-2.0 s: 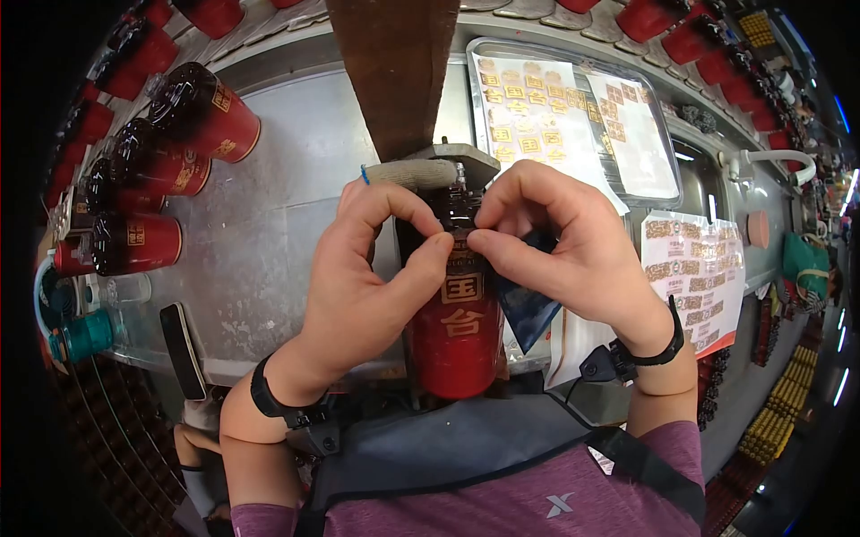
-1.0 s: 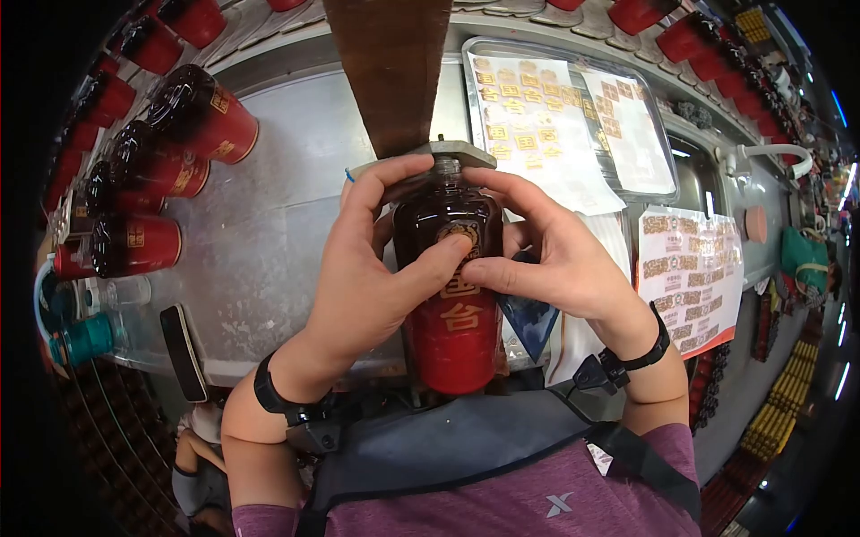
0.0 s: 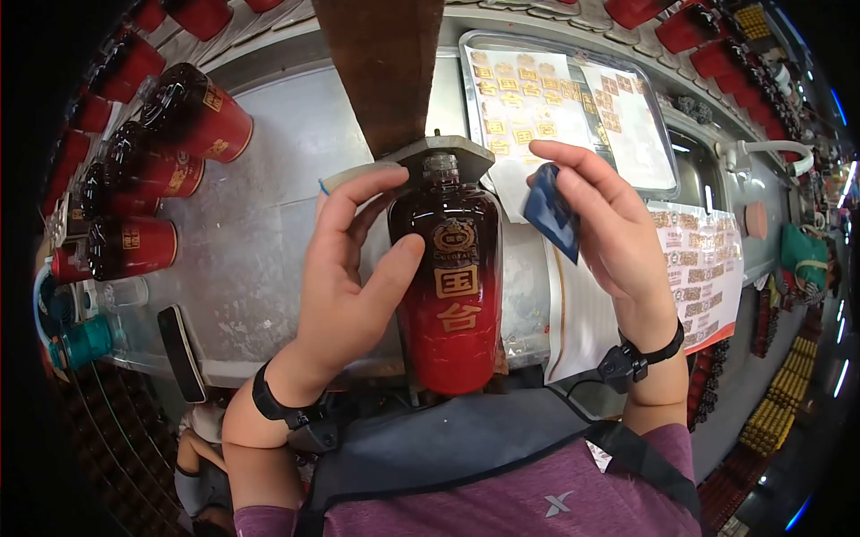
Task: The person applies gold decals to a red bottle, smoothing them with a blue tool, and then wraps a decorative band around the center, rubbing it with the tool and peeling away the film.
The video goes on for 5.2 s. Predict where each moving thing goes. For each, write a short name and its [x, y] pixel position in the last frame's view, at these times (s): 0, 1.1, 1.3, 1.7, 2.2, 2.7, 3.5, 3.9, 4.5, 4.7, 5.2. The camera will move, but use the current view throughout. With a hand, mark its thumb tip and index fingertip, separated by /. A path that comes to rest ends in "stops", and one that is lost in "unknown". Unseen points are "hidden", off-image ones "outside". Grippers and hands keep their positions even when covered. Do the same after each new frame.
blue squeegee card: [551, 212] [537, 245] [533, 244] [529, 244] [528, 238] [532, 250] [531, 239] [533, 253] [548, 258] [546, 256] [543, 247]
left hand: [414, 241]/[399, 174] [445, 302]/[446, 243] [455, 305]/[450, 242] [464, 307]/[459, 245] [461, 303]/[457, 239] [470, 318]/[468, 255] [456, 338]/[446, 274] [442, 336]/[426, 275] [385, 287]/[381, 231] [395, 278]/[396, 222] [461, 303]/[456, 235]
right hand: [563, 175]/[533, 152] [544, 238]/[538, 186] [540, 237]/[532, 186] [537, 232]/[528, 180] [537, 226]/[528, 177] [538, 241]/[525, 188] [539, 225]/[528, 178] [541, 240]/[531, 194] [557, 237]/[550, 197] [558, 213]/[538, 193] [552, 194]/[526, 190]

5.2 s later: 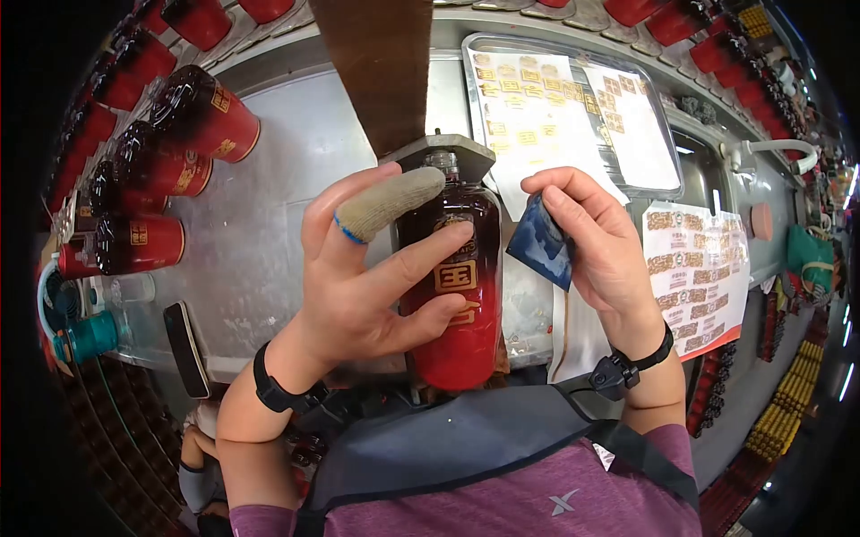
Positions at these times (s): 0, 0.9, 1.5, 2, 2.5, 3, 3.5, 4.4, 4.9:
blue squeegee card: [542, 243] [537, 236] [544, 237] [545, 214] [538, 181] [477, 327] [527, 320] [581, 283] [576, 286]
left hand: [459, 297]/[455, 230] [454, 299]/[441, 226] [467, 309]/[453, 232] [447, 312]/[431, 211] [448, 371]/[386, 208] [448, 368]/[384, 206] [442, 369]/[384, 208] [392, 340]/[376, 210] [388, 331]/[375, 210]
right hand: [551, 190]/[525, 187] [545, 188]/[521, 182] [552, 190]/[529, 183] [552, 201]/[543, 157] [524, 183]/[527, 137] [513, 352]/[470, 334] [538, 332]/[522, 313] [576, 287]/[580, 255] [572, 290]/[575, 260]

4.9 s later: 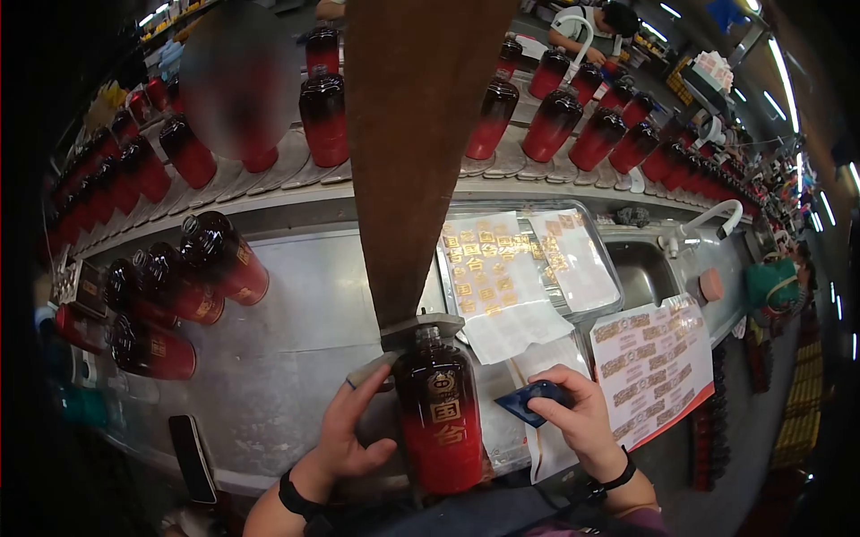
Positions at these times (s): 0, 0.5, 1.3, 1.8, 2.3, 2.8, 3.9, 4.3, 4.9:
blue squeegee card: [533, 401] [536, 407] [685, 343] [583, 389] [550, 411] [541, 417] [540, 409] [522, 391] [471, 421]
left hand: [402, 447]/[384, 366] [402, 444]/[385, 367] [401, 446]/[387, 368] [404, 449]/[392, 376] [402, 446]/[391, 377] [402, 446]/[389, 377] [429, 451]/[391, 363] stops
right hand: [531, 405]/[530, 384] [534, 408]/[533, 385] [690, 337]/[687, 330] [593, 382]/[590, 366] [555, 405]/[550, 390] [546, 410]/[540, 394] [544, 405]/[542, 382] [523, 393]/[521, 366] [466, 431]/[461, 407]

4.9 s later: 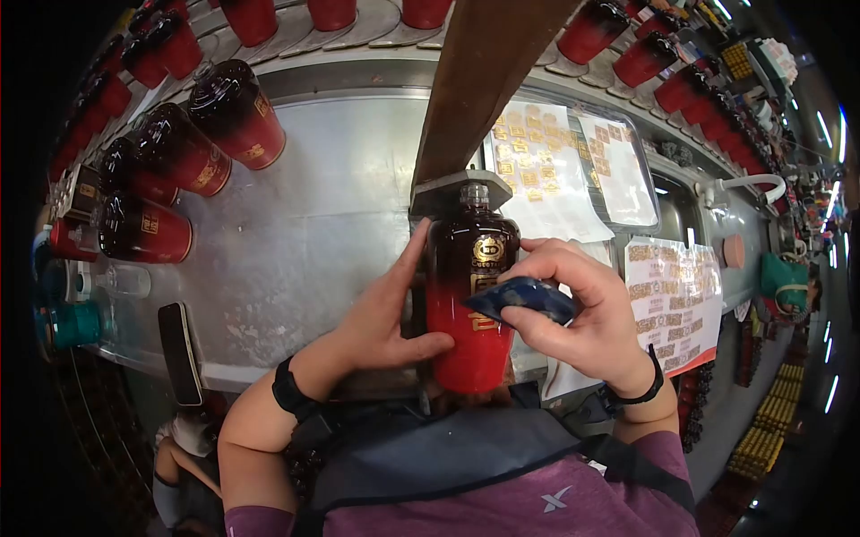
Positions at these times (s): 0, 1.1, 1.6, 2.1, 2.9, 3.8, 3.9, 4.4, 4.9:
blue squeegee card: [521, 302] [558, 227] [535, 281] [491, 330] [509, 296] [548, 205] [544, 218] [520, 239] [567, 258]
left hand: [450, 342]/[421, 219] [456, 343]/[423, 224] [454, 344]/[425, 220] [451, 346]/[421, 219] [452, 348]/[423, 219] [451, 350]/[425, 217] [450, 349]/[424, 218] [449, 352]/[422, 221] [441, 347]/[404, 209]
right hand: [513, 314]/[512, 282] [546, 242]/[553, 211] [532, 292]/[533, 260] [527, 355]/[501, 326] [541, 342]/[504, 301] [538, 216]/[537, 190] [540, 222]/[538, 196] [536, 278]/[525, 245] [562, 269]/[564, 244]

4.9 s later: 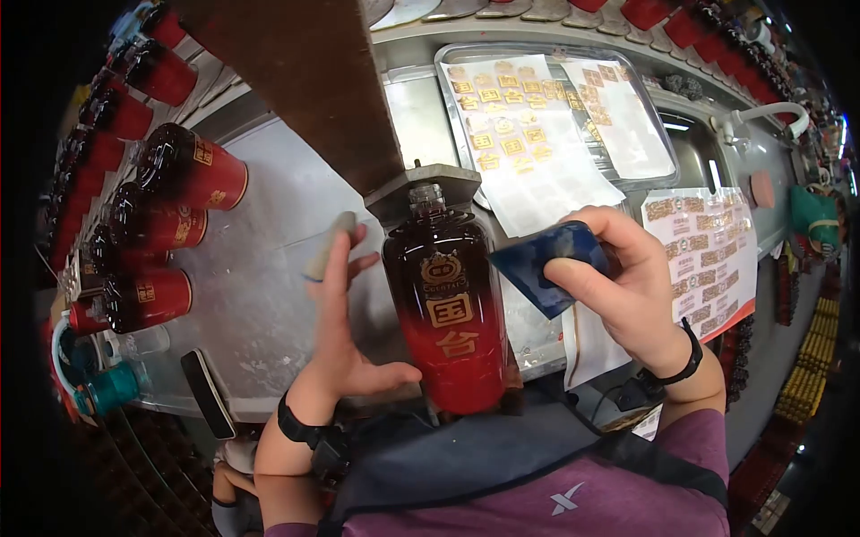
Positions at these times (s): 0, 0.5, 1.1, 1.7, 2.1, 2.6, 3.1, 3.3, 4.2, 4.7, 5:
blue squeegee card: [551, 264] [543, 265] [475, 364] [482, 335] [454, 352] [466, 317] [434, 429] [434, 299] [504, 233] [710, 302] [755, 320]
left hand: [424, 376]/[351, 235] [461, 343]/[460, 267] [453, 423]/[374, 263] [454, 413]/[372, 270] [455, 407]/[370, 273] [454, 407]/[371, 273] [455, 409]/[376, 272] [453, 408]/[375, 270] [453, 416]/[378, 267] [453, 422]/[363, 310] [425, 421]/[339, 343]
right hand: [544, 280]/[545, 246] [543, 259]/[541, 235] [519, 381]/[478, 390] [515, 364]/[477, 355] [503, 366]/[471, 367] [488, 388]/[447, 362] [476, 413]/[444, 415] [475, 321]/[450, 329] [504, 301]/[464, 283] [731, 284]/[714, 265] [767, 288]/[751, 292]

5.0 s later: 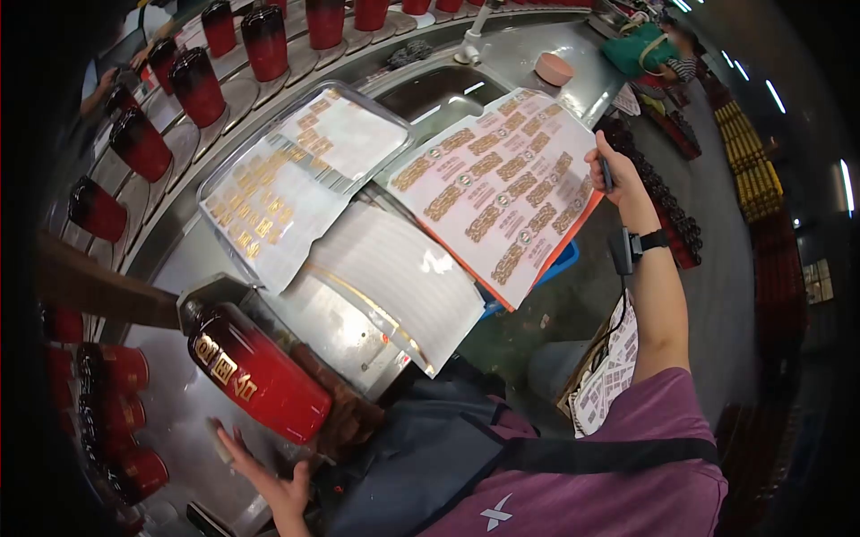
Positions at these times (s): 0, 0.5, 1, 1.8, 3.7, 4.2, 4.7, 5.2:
blue squeegee card: [606, 173] [574, 126] [573, 120] [363, 441] [359, 385] stops
gold band decal with green seal: hidden [546, 113] [551, 114] [355, 464] [273, 399] stops
left hand: [308, 462]/[218, 429] [273, 454]/[227, 439] [266, 450]/[228, 437] [407, 506]/[341, 404] [247, 427]/[249, 422] [247, 426]/[249, 420] unknown
right hand: [591, 138]/[580, 155] [556, 109]/[568, 118] [561, 104]/[568, 106] [413, 459]/[389, 454] [301, 356]/[308, 353] stops

